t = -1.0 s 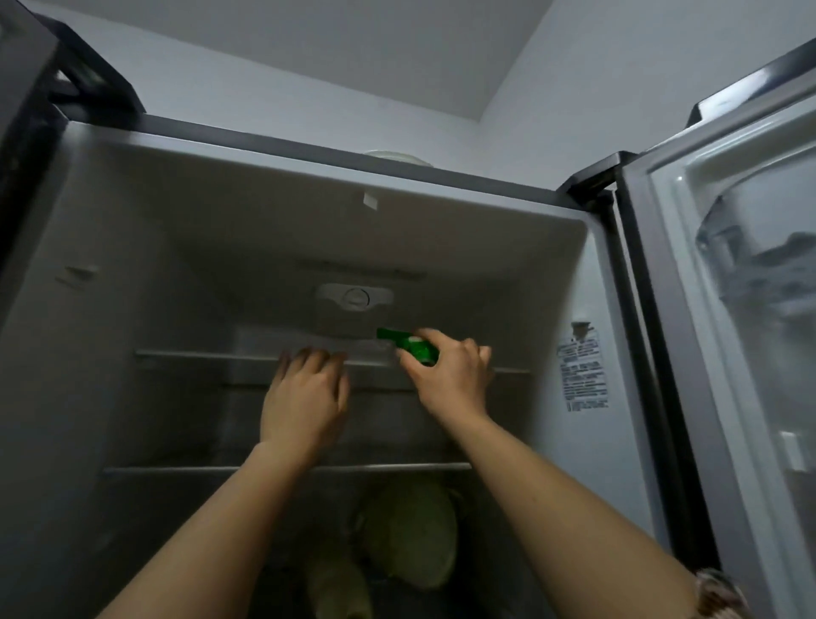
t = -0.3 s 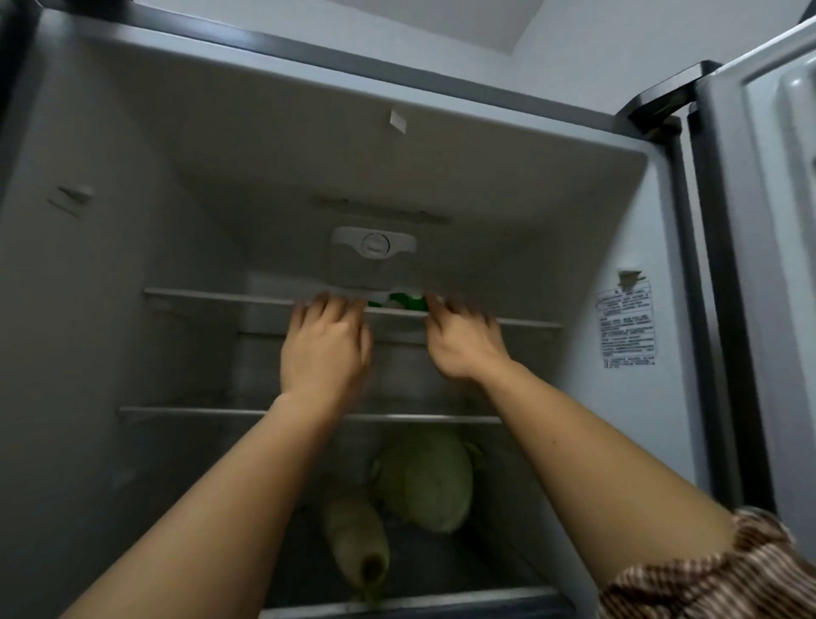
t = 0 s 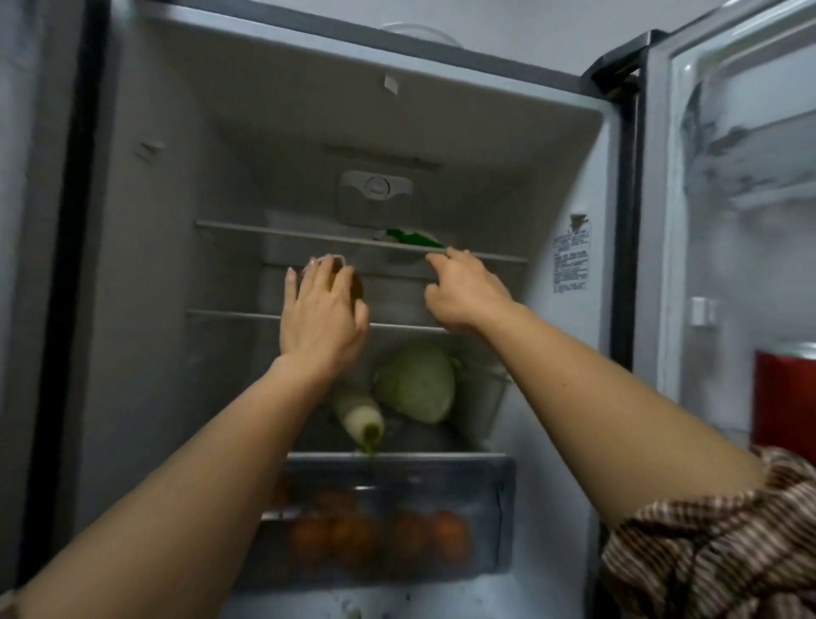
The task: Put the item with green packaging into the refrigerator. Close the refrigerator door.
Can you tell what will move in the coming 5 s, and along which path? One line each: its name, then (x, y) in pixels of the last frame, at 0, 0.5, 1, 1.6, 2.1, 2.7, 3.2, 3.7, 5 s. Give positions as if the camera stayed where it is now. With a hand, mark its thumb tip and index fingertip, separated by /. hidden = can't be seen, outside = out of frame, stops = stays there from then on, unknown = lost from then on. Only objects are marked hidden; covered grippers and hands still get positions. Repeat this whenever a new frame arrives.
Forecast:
refrigerator door with torn white paper: (32, 281) (32, 281) (32, 281) hidden hidden (16, 376) (82, 364) (76, 357) (147, 385)
refrigerator door with blue label: (739, 294) (739, 294) (739, 294) (797, 364) (676, 354) (593, 357) (591, 355) (617, 363) (531, 354)
left hand: (361, 296)/(351, 263) (303, 524)/(273, 403) unknown
right hand: (432, 283)/(430, 247) (654, 510)/(613, 410) outside outside outside outside/(802, 470) outside/(761, 501) outside (436, 557)/(426, 465)

